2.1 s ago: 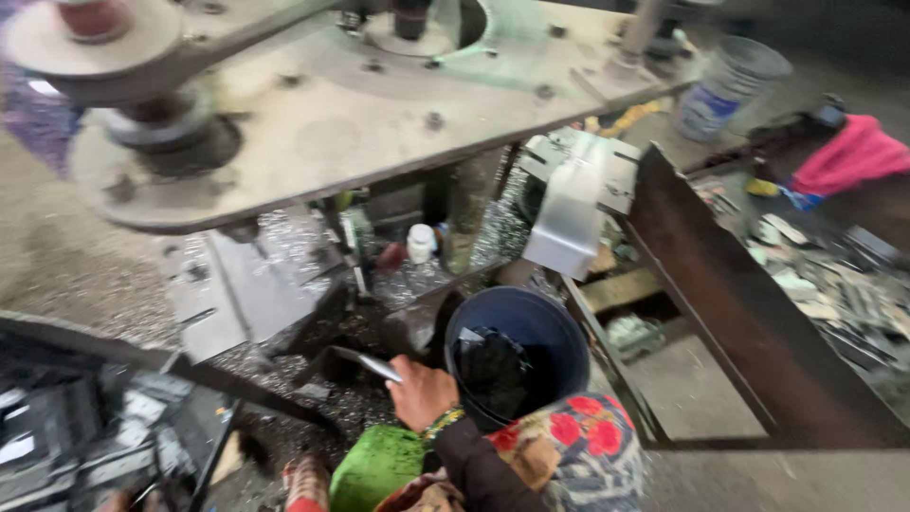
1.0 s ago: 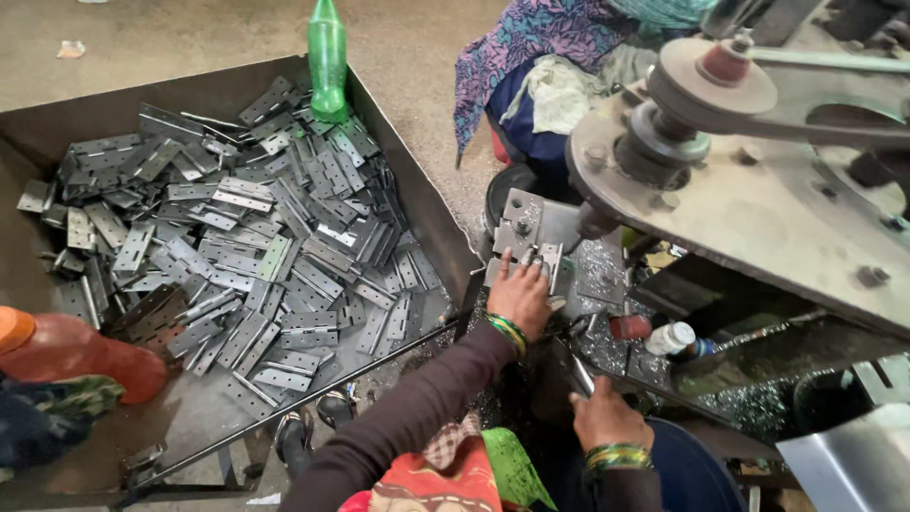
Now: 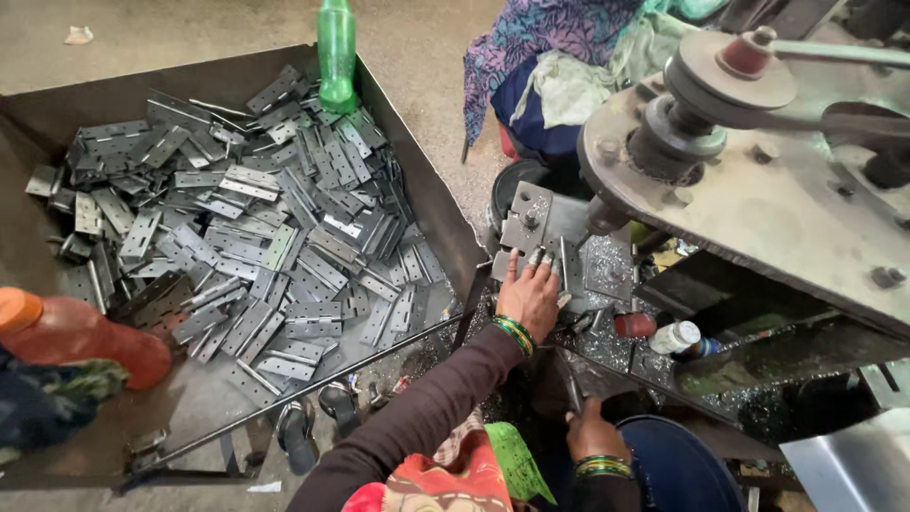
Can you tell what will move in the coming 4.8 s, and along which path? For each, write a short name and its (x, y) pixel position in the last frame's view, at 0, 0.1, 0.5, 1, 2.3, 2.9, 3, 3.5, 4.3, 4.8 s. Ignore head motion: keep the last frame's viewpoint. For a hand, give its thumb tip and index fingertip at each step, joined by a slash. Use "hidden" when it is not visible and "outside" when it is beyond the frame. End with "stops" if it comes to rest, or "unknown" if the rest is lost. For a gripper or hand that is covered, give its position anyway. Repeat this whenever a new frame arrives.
steel hinge with holes: (555, 269) (555, 270) (560, 267) (557, 263) (561, 252) (561, 250) (560, 250) (562, 251) (560, 242) (564, 239)
left hand: (551, 300)/(551, 277) (554, 302)/(552, 280) (557, 302)/(554, 278) (556, 296)/(552, 273) (546, 277)/(552, 263) (546, 277)/(551, 266) (548, 278)/(553, 266) (550, 282)/(555, 271) (556, 271)/(557, 259) (552, 262)/(556, 243)

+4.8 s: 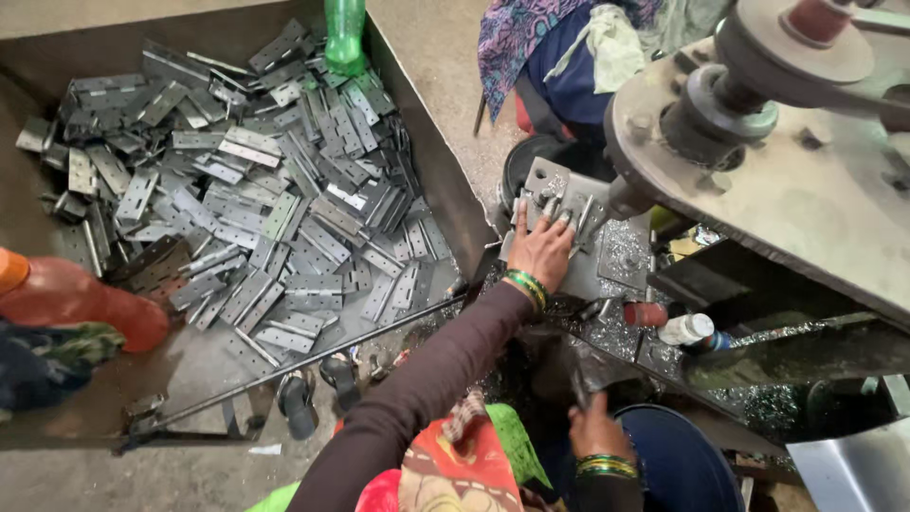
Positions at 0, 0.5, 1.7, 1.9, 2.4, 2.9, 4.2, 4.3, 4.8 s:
steel hinge with holes: (577, 220) (578, 216) (578, 210) (581, 209) (582, 207) (572, 268) (572, 248) stops
left hand: (563, 244)/(568, 225) (565, 243)/(566, 236) (572, 237)/(571, 219) (571, 238)/(572, 215) (572, 234)/(574, 209) (571, 310)/(563, 259) (571, 280)/(567, 249) (570, 283)/(567, 253) (561, 276)/(565, 256)
right hand: (573, 407)/(595, 398) (580, 401)/(599, 394) (587, 394)/(605, 390) (564, 412)/(583, 408) (561, 413)/(581, 407) (586, 398)/(605, 386) (570, 410)/(592, 401) (568, 413)/(590, 402) (563, 412)/(586, 400)

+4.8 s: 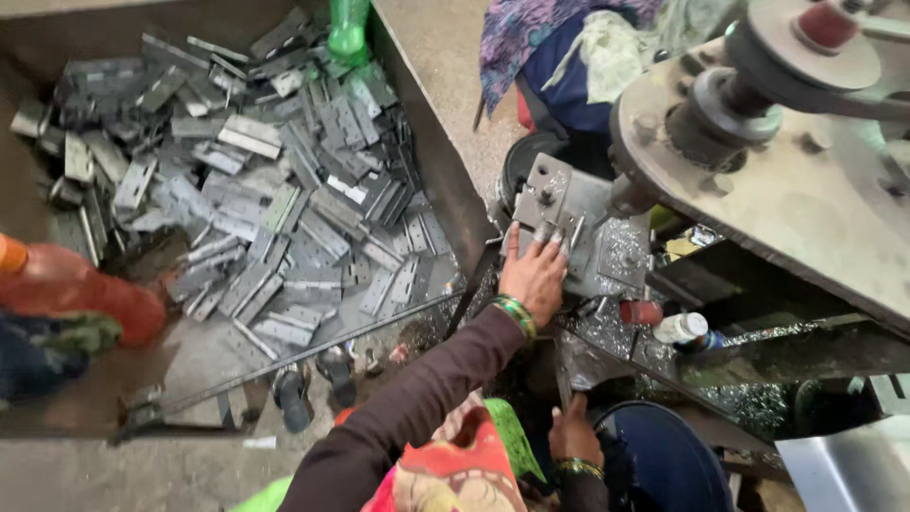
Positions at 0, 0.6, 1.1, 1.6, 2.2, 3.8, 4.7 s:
metal drill press lever handle: (564, 387) (572, 383) (568, 384) (595, 367) (585, 380) (595, 371) (598, 363)
steel hinge with holes: (569, 242) (577, 231) (577, 233) (576, 213) (581, 206) hidden hidden
steel hinge with holes: (311, 286) (311, 286) (311, 286) (311, 286) (311, 286) (325, 279) (572, 254)
left hand: (560, 274)/(564, 253) (564, 260)/(571, 234) (562, 269)/(568, 245) (569, 239)/(574, 218) (572, 233)/(579, 214) (343, 274)/(348, 268) (573, 291)/(569, 255)
right hand: (558, 407)/(581, 396) (565, 400)/(586, 398) (565, 403)/(586, 398) (590, 385)/(608, 383) (574, 405)/(591, 406) (581, 380)/(593, 373) (589, 387)/(617, 377)

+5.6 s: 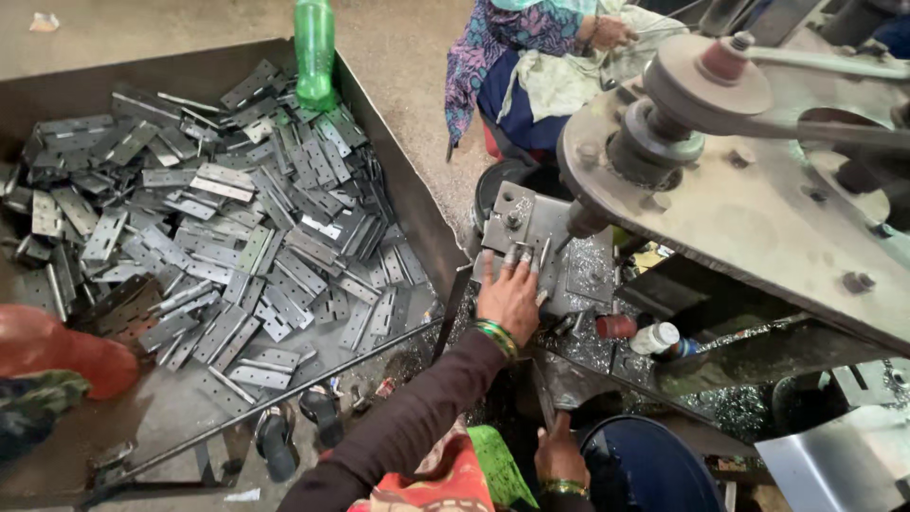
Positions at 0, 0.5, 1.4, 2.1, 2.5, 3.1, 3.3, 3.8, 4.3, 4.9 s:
metal drill press lever handle: (547, 407) (554, 402) (562, 393) (571, 388) (554, 402) (553, 406) (568, 396) (561, 405) (577, 401) (575, 399)
steel hinge with holes: (536, 262) (540, 253) (542, 251) (544, 234) (548, 225) (546, 231) (545, 229) (547, 226) (538, 299) (548, 288)
left hand: (535, 301)/(532, 273) (532, 286)/(534, 259) (530, 282)/(540, 258) (538, 258)/(540, 243) (545, 253)/(544, 238) (542, 246)/(546, 228) (542, 250)/(540, 238) (545, 249)/(546, 224) (530, 310)/(550, 296) (568, 318)/(550, 271)
right hand: (544, 426)/(565, 412) (553, 418)/(574, 406) (558, 415)/(578, 401) (568, 415)/(586, 406) (548, 424)/(568, 412) (549, 429)/(570, 414) (564, 422)/(583, 412) (558, 430)/(574, 420) (568, 414)/(587, 405) (570, 416)/(587, 408)

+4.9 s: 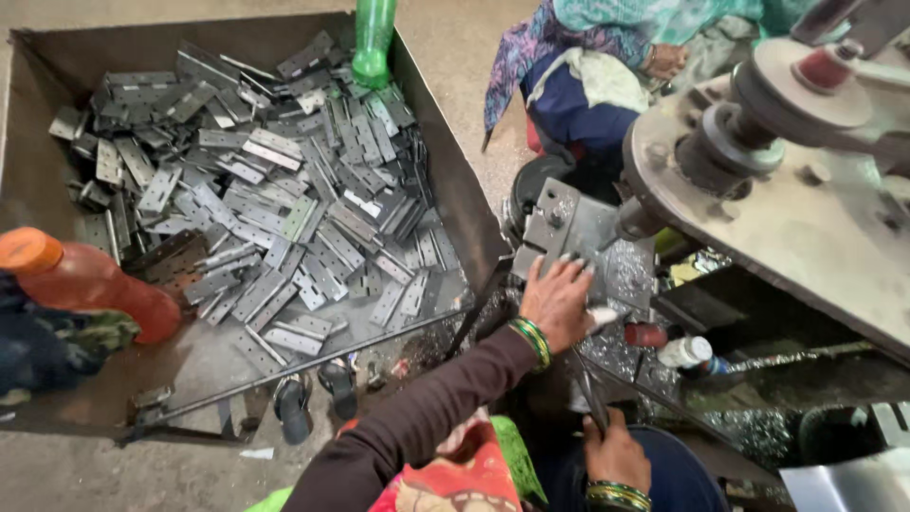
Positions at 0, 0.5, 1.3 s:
metal drill press lever handle: (594, 402) (596, 407) (577, 410)
steel hinge with holes: (586, 287) (588, 265) (578, 266)
left hand: (601, 320)/(587, 271) (594, 288)/(596, 253) (574, 299)/(573, 266)

